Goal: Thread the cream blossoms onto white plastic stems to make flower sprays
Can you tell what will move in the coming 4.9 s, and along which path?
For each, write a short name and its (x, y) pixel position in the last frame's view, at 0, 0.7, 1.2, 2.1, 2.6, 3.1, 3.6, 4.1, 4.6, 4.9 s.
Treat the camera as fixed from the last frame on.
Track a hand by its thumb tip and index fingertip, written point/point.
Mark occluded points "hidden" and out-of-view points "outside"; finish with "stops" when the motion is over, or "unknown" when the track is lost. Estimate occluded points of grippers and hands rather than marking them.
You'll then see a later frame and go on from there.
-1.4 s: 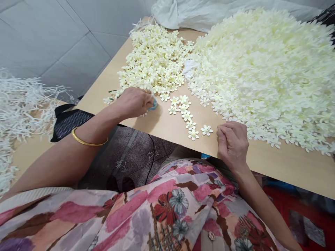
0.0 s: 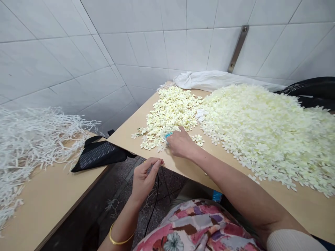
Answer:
left hand: (160, 163)/(163, 164) (163, 171)/(166, 171) (204, 172)/(206, 173) (271, 180)/(264, 178) (199, 155)/(204, 158) (203, 158)/(208, 161) (205, 166)/(207, 167) (203, 161)/(205, 161) (202, 162)/(204, 162) (205, 163)/(206, 163)
right hand: (169, 146)/(172, 146) (176, 133)/(172, 135) (236, 173)/(228, 164) unknown

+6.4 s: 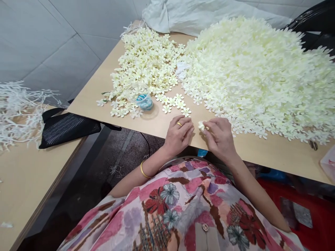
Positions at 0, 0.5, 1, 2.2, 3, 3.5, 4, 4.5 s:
left hand: (193, 129)/(195, 127) (200, 120)/(205, 121) (227, 133)/(221, 131) unknown
right hand: (204, 130)/(203, 125) (200, 134)/(194, 130) (187, 136)/(188, 130) (211, 135)/(203, 126) (208, 135)/(203, 126) (208, 134)/(202, 125) (209, 131)/(206, 122) (210, 127)/(206, 123)

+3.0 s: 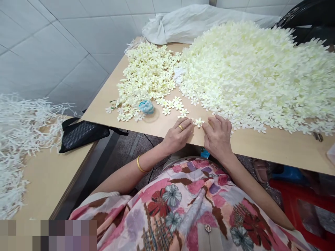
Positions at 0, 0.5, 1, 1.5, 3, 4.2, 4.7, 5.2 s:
cream fabric blossom: (199, 123) (198, 122) (201, 122) (201, 121) (221, 116) (218, 117) (221, 115) (230, 109)
left hand: (190, 133)/(196, 127) (191, 133)/(196, 131) (194, 129)/(195, 128) (195, 125)/(197, 125) (219, 118)/(220, 118) (225, 120)/(216, 126) (229, 119)/(218, 119) (237, 112)/(229, 112)
right hand: (206, 132)/(201, 124) (206, 132)/(200, 124) (207, 129)/(203, 120) (207, 125)/(204, 122) (225, 115)/(220, 125) (223, 118)/(221, 115) (225, 115)/(225, 115) (233, 109)/(233, 115)

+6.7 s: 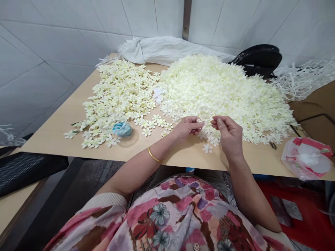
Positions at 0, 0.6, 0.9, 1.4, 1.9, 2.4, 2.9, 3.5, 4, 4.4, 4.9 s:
left hand: (208, 124)/(198, 127) (211, 126)/(199, 132) (211, 126)/(201, 132) (208, 123)/(198, 128) (206, 121)/(197, 125) (205, 118)/(197, 125) (205, 117)/(199, 127) (208, 127)/(202, 129) (205, 121)/(199, 122) (205, 120)/(202, 121) (204, 122)/(199, 121)
right hand: (218, 119)/(213, 119) (207, 123)/(205, 126) (209, 123)/(209, 130) (216, 117)/(215, 126) (227, 115)/(221, 115) (211, 118)/(204, 124) (204, 122)/(206, 123) (207, 121)/(203, 124) (207, 120)/(202, 124) (206, 121)/(205, 125) (209, 121)/(209, 126)

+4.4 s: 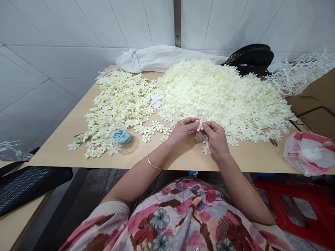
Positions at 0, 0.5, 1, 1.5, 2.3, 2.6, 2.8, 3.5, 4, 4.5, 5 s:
small stack of cream blossoms: (200, 125) (200, 124) (195, 125) (196, 125) (194, 121) (193, 120) (194, 122) (194, 123) (190, 123) (195, 123) (195, 122)
left hand: (201, 122)/(199, 123) (200, 124)/(196, 124) (197, 122)/(193, 121) (199, 121)/(193, 121) (196, 117)/(191, 124) (195, 116)/(190, 126) (195, 116)/(189, 127) (195, 113)/(190, 127) (190, 109)/(188, 123) (197, 120)/(192, 124) (196, 117)/(189, 128)
right hand: (202, 123)/(202, 126) (205, 122)/(206, 127) (217, 116)/(217, 120) (226, 94)/(224, 96) (200, 111)/(196, 115) (198, 111)/(194, 116) (195, 115)/(195, 119) (197, 118)/(197, 121) (216, 103)/(215, 108) (223, 102)/(219, 102) (200, 115)/(198, 116)

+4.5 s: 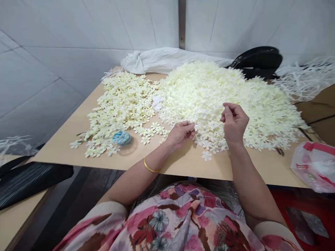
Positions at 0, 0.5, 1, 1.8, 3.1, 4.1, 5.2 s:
left hand: (198, 125)/(192, 129) (196, 123)/(189, 133) (196, 121)/(190, 128) (198, 126)/(193, 125) (199, 124)/(193, 127) (194, 119)/(198, 126) (198, 124)/(194, 120)
right hand: (225, 108)/(221, 107) (200, 121)/(198, 122) (200, 121)/(200, 125) (201, 119)/(203, 127) (200, 120)/(203, 129) (238, 104)/(235, 113) (198, 122)/(198, 125)

